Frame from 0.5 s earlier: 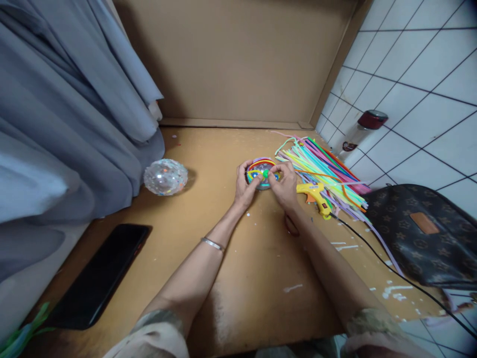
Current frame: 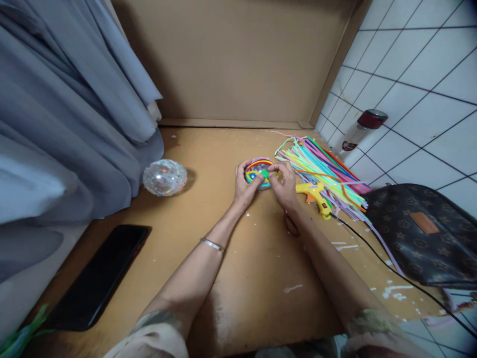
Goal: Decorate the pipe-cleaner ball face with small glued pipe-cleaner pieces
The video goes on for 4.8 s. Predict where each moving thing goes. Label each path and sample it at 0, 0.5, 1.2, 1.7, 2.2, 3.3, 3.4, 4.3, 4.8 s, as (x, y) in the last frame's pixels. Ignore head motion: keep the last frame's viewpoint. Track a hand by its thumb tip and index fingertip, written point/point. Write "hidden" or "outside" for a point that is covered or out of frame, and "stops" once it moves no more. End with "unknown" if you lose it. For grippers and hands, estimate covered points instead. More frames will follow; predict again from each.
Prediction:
small green pipe-cleaner piece: (265, 174) (266, 174) (268, 171) (268, 170) (271, 184) (269, 192) (269, 192) (272, 196) (260, 193)
left hand: (262, 175)/(250, 162) (261, 175)/(251, 163) (259, 172)/(253, 164) (261, 174)/(262, 172) (268, 186)/(265, 184) (268, 195)/(268, 189) (269, 195)/(268, 190) (274, 196)/(270, 199) (265, 188)/(261, 193)
right hand: (269, 174)/(266, 172) (261, 177)/(261, 170) (263, 174)/(264, 168) (266, 174)/(265, 168) (269, 187)/(266, 184) (272, 195)/(271, 185) (272, 195)/(271, 186) (269, 197)/(271, 201) (304, 193)/(319, 192)

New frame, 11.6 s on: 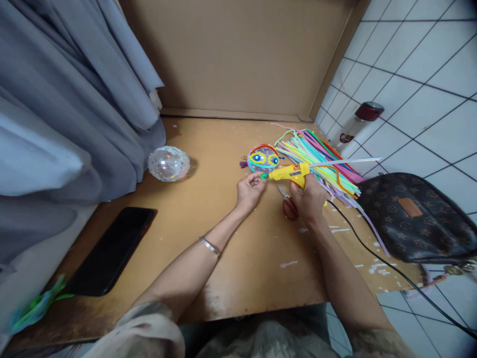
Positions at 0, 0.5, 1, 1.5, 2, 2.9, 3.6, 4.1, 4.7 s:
small green pipe-cleaner piece: (264, 176) (265, 179) (265, 176) (265, 177) (264, 177) (263, 177) (267, 177) (269, 177) (272, 167)
yellow hot glue gun: (292, 173) (294, 173) (293, 173) (293, 173) (294, 172) (296, 172) (315, 174) (316, 180) (316, 180)
left hand: (268, 181)/(265, 176) (269, 181)/(266, 177) (269, 179)/(264, 176) (269, 181)/(265, 177) (269, 180)/(265, 176) (270, 178)/(263, 175) (273, 182)/(265, 177) (274, 183)/(266, 177) (268, 170)/(263, 171)
right hand: (294, 183)/(297, 180) (296, 182)/(299, 179) (295, 182)/(298, 180) (295, 183)/(298, 180) (296, 182)/(298, 180) (298, 181)/(301, 179) (314, 182)/(319, 179) (278, 183)/(273, 185) (277, 167)/(273, 171)

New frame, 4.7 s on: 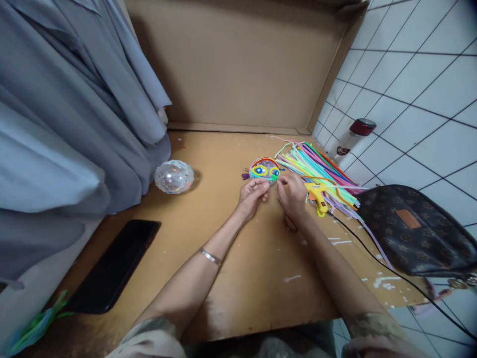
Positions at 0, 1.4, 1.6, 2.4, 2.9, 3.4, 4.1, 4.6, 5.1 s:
small green pipe-cleaner piece: (273, 180) (267, 176) stops
left hand: (269, 183)/(265, 183) (260, 174)/(259, 165) (262, 174)/(259, 165) stops
right hand: (278, 180)/(274, 184) (269, 176)/(270, 177) stops

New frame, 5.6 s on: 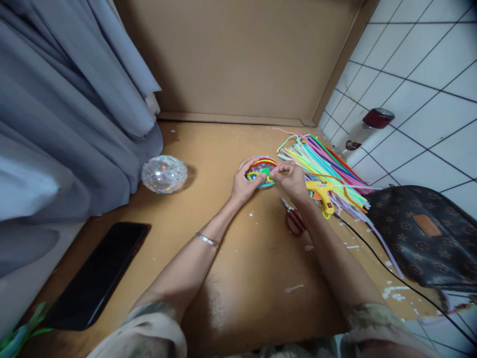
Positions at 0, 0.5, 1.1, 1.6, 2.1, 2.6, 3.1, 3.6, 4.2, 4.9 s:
left hand: (265, 175)/(261, 160) (266, 175)/(261, 160) (262, 172)/(260, 160) (262, 172)/(259, 161) (262, 170)/(260, 162) (264, 170)/(261, 161) (261, 171)/(261, 161) (263, 171)/(262, 162) (261, 169)/(260, 159) (253, 165)/(256, 159)
right hand: (269, 174)/(271, 175) (269, 173)/(270, 175) (270, 174)/(270, 175) (270, 172)/(270, 175) (269, 171)/(272, 175) (265, 172)/(272, 174) (266, 175)/(273, 173) (263, 174)/(270, 173) (264, 170)/(271, 172) (281, 157)/(279, 164)

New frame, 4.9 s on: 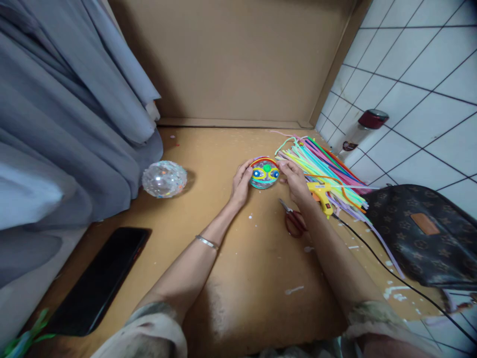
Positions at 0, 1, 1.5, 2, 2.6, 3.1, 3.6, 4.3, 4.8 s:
orange pipe cleaner: (326, 178) (326, 178) (326, 178) (326, 178) (326, 178) (326, 178) (328, 180) (329, 147) (387, 97)
right hand: (278, 160)/(277, 167) (284, 159)/(281, 165) (256, 198)/(258, 214) (247, 219)/(251, 221) (253, 215)/(255, 217) (257, 215)/(257, 218) (295, 179)/(290, 178) (329, 154)/(324, 151) (400, 103)/(372, 100)

